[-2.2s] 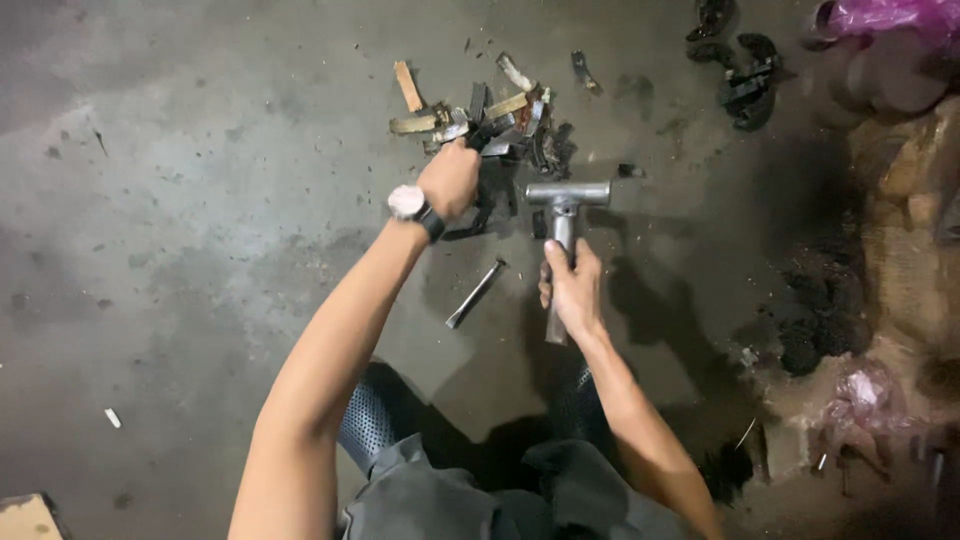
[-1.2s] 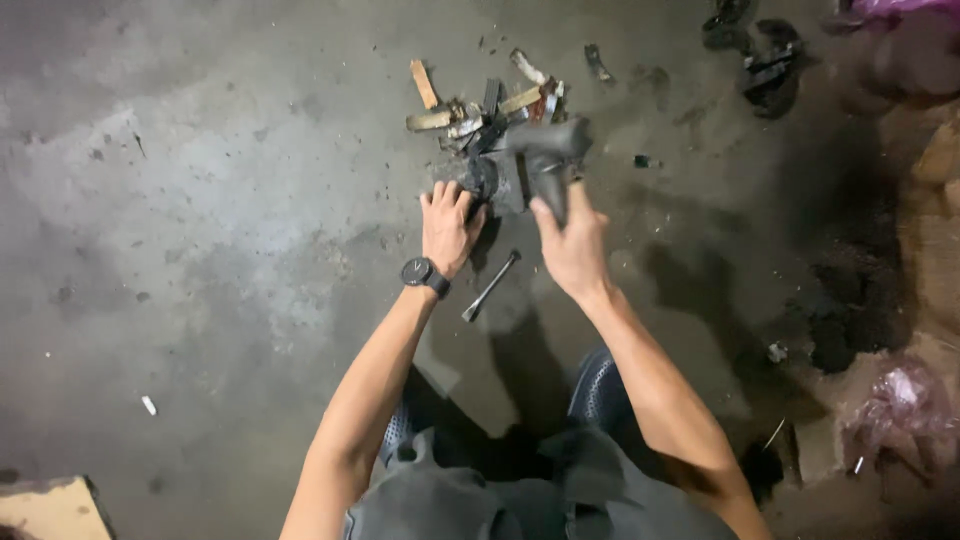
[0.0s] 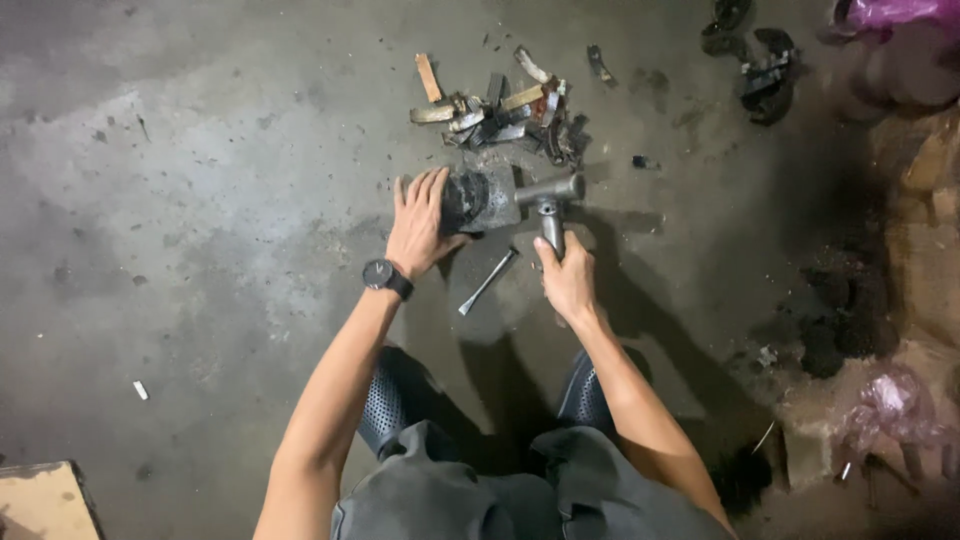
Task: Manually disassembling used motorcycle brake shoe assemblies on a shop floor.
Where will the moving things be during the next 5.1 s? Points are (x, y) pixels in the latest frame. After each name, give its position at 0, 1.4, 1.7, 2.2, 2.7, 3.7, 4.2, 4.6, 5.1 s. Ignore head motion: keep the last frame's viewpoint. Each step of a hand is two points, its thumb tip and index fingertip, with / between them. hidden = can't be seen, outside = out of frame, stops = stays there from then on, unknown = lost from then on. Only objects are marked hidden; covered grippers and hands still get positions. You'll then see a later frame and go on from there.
steel T-shaped hammer: (550, 224) (480, 207) (497, 213) (496, 223) (505, 215) (596, 200) (660, 272) (673, 258) (680, 248)
dark curved brake shoe: (468, 197) (459, 212) (471, 214) (470, 217) (477, 222) (473, 218) hidden hidden hidden
left hand: (468, 243)/(446, 167) (452, 230)/(442, 216) (456, 225)/(443, 218) (463, 224)/(448, 216) (461, 227)/(446, 218) (458, 232)/(450, 222) (518, 74)/(500, 93) (617, 54)/(597, 46) (723, 73)/(732, 46)
right hand: (539, 241)/(546, 248) (481, 231)/(503, 224) (483, 231)/(502, 216) (499, 232)/(512, 227) (505, 232)/(523, 230) (581, 219)/(589, 217) (644, 277)/(654, 289) (657, 260)/(658, 270) (670, 248)/(665, 256)

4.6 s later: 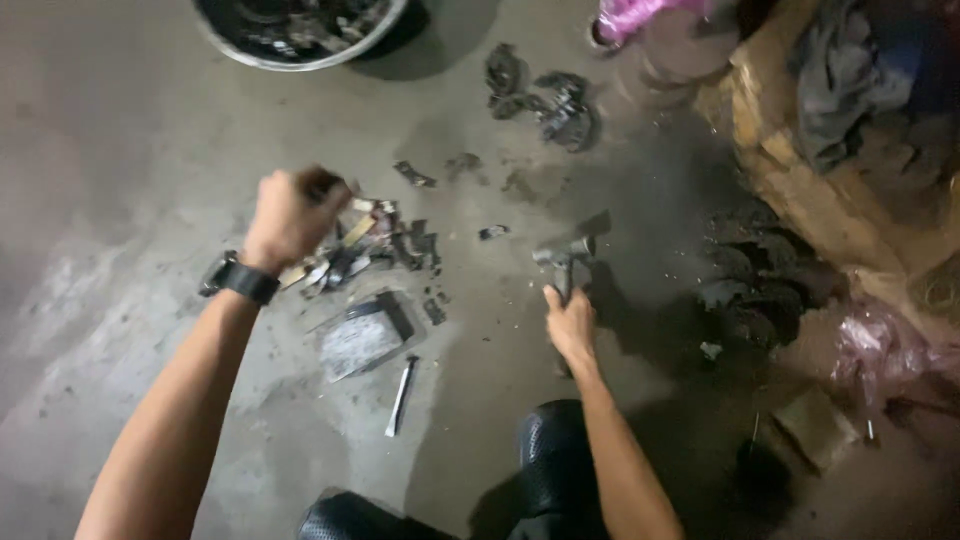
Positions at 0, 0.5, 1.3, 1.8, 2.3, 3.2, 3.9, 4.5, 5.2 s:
steel T-shaped hammer: (564, 280) (561, 268) (563, 267) (423, 336) (393, 320) (410, 330) (403, 355) (351, 355) (447, 321)
dark curved brake shoe: (518, 105) (519, 108) (440, 212) (362, 339) (351, 334) (354, 335) (354, 344) (365, 354) (371, 365)
left hand: (351, 182)/(343, 179) (508, 124)/(500, 104) (420, 215)/(427, 192) (346, 354)/(341, 332) (358, 357)/(343, 351) (334, 366)/(333, 360) (329, 373)/(316, 366) (351, 377)/(338, 372) (345, 385)/(333, 371)
right hand: (548, 290)/(560, 296) (546, 277)/(551, 283) (549, 273)/(563, 273) (421, 353)/(437, 347) (385, 336)/(398, 334) (407, 350)/(423, 349) (407, 372)/(420, 368) (360, 376)/(378, 359) (442, 338)/(458, 334)

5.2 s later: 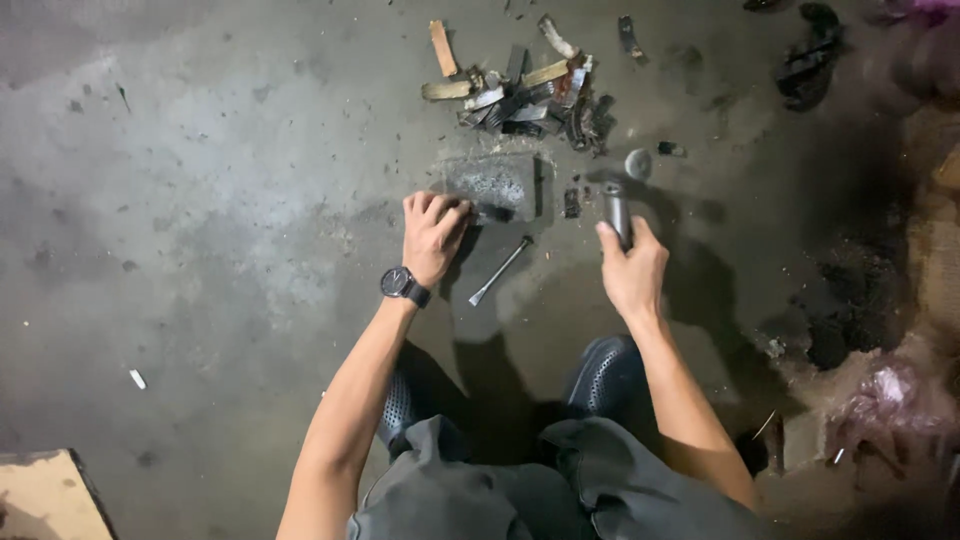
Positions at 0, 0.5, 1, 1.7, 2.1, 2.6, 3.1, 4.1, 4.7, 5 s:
steel T-shaped hammer: (618, 212) (666, 219) (656, 224) (656, 224) (655, 224) (658, 228) (732, 244) (674, 251) (696, 269) (701, 272)
thin steel chisel: (499, 272) (499, 272) (499, 272) (471, 269) (555, 153) (578, 167) (582, 173) (577, 196) (573, 204) (577, 206)
dark curved brake shoe: (485, 213) (492, 203) (556, 225) (542, 194) (582, 213) stops
left hand: (465, 221)/(465, 202) (468, 215)/(466, 196) (508, 232)/(529, 213) (473, 270)/(469, 256) (552, 169)/(562, 144) (571, 176)/(582, 165) (577, 188)/(588, 172) (569, 202)/(578, 199) (563, 212)/(573, 205) (556, 223)/(583, 203)
right hand: (600, 225)/(611, 229) (648, 236)/(673, 224) (553, 234)/(558, 206) (530, 197)/(536, 189) (630, 213)/(648, 202) (637, 238)/(651, 227) (700, 246)/(716, 207) (648, 249)/(664, 214) (669, 276)/(683, 237) (671, 278)/(685, 239)

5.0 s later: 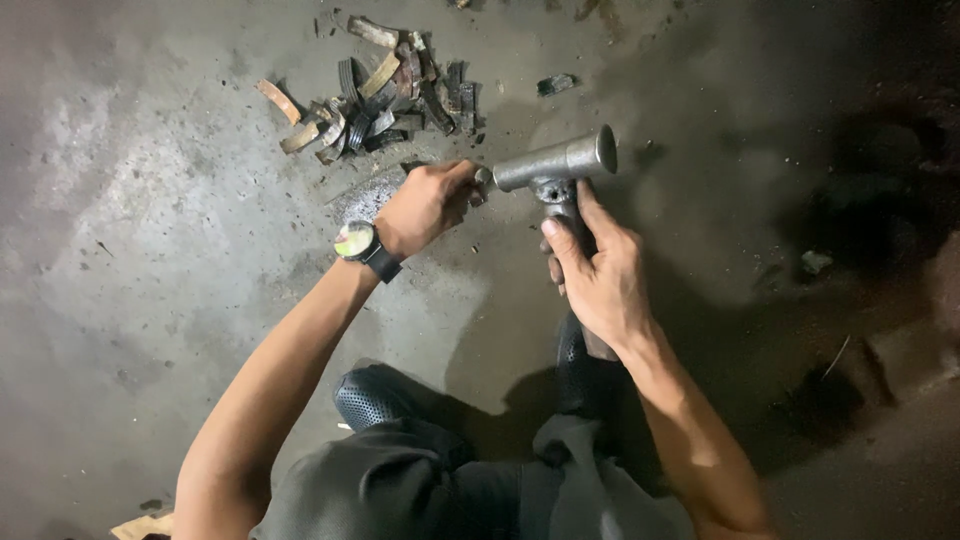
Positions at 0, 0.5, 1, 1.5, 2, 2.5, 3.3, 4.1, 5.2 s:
steel T-shaped hammer: (562, 214) (561, 215) (556, 216) (547, 209) (539, 221) (542, 204) (605, 188) (601, 173) (606, 160)
thin steel chisel: (480, 181) (482, 179) (477, 169) (475, 173) (468, 171) (464, 174) (479, 282) stops
dark curved brake shoe: (477, 198) (477, 198) (477, 198) (477, 198) (477, 198) (477, 198) (472, 195) (390, 208) hidden
left hand: (461, 210)/(475, 179) (459, 202)/(477, 177) (453, 190)/(470, 172) (453, 196)/(474, 174) (458, 186)/(458, 176) (446, 193)/(458, 180) (453, 214)/(460, 195) (403, 230)/(384, 203) outside
right hand: (548, 231)/(566, 175) (545, 231)/(568, 174) (542, 235)/(560, 178) (530, 225)/(546, 174) (524, 232)/(545, 177) (524, 219)/(542, 168) (585, 187)/(612, 165) (585, 171)/(619, 149) (588, 168)/(616, 143)

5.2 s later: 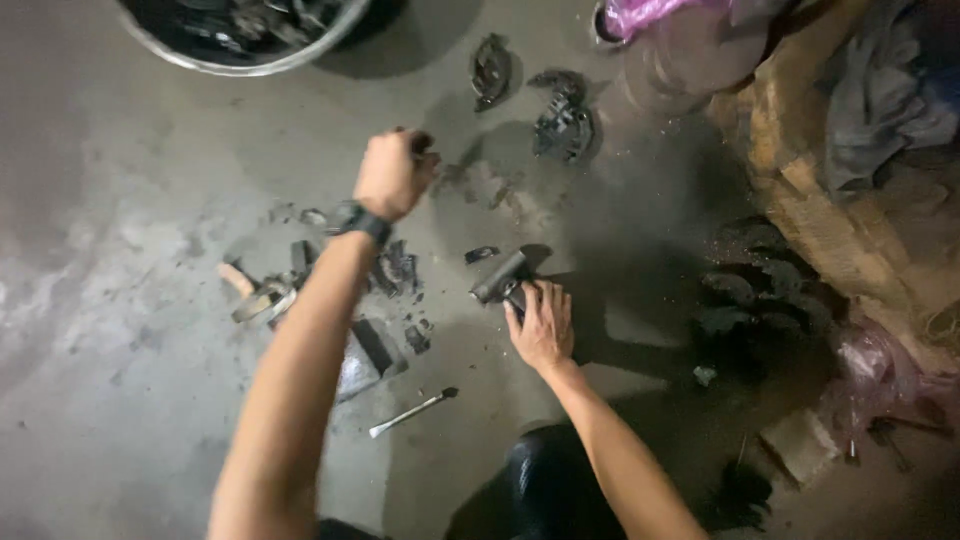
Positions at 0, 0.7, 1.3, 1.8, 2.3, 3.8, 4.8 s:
steel T-shaped hammer: (519, 301) (532, 295) (538, 314) (401, 397) (361, 422) (353, 377) (399, 369)
dark curved brake shoe: (558, 83) (504, 126) (336, 391) (356, 363) (337, 368) (340, 373) (331, 380)
left hand: (434, 164)/(429, 151) (486, 127)/(485, 144) (316, 420)/(324, 417) (352, 400)/(335, 391) (345, 398)/(329, 396) (350, 404)/(338, 403) (319, 407)/(312, 403)
right hand: (506, 307)/(524, 287) (515, 299)/(535, 280) (532, 323)/(556, 305) (406, 401)/(418, 390) (367, 422)/(376, 406) (368, 383)/(384, 375) (409, 373)/(423, 385)

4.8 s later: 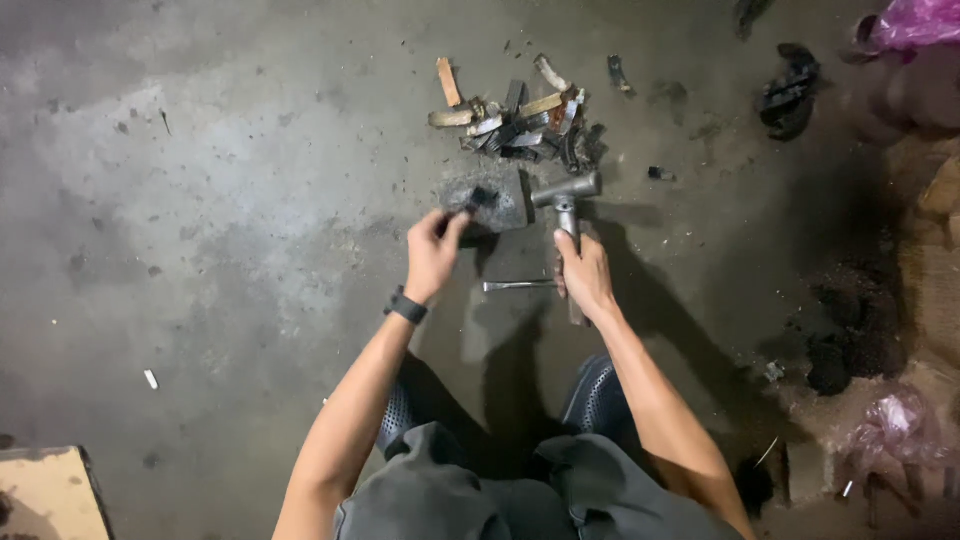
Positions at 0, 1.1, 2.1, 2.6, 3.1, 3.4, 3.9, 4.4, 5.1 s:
steel T-shaped hammer: (567, 224) (530, 200) (576, 242) (633, 206) (660, 245) (669, 241) (669, 241) (669, 241) (666, 251)
thin steel chisel: (522, 285) (522, 285) (522, 285) (522, 285) (522, 285) (522, 285) (533, 288) (483, 175) (588, 169)
dark curved brake shoe: (474, 202) (486, 205) (487, 207) (484, 209) (486, 214) (465, 208) (559, 201) (526, 206) (526, 206)
left hand: (465, 218)/(457, 212) (472, 221)/(462, 210) (472, 224)/(461, 214) (462, 213)/(458, 200) (481, 256)/(476, 178) (462, 237)/(439, 179) (516, 304)/(522, 288) (475, 183)/(472, 174) (556, 177)/(565, 172)
right hand: (559, 235)/(559, 253) (528, 217)/(540, 216) (534, 233)/(550, 232) (605, 206)/(630, 197) (633, 260)/(655, 256) (503, 225)/(511, 212) (548, 215)/(569, 205) (555, 210)/(569, 192) (635, 264)/(638, 256)

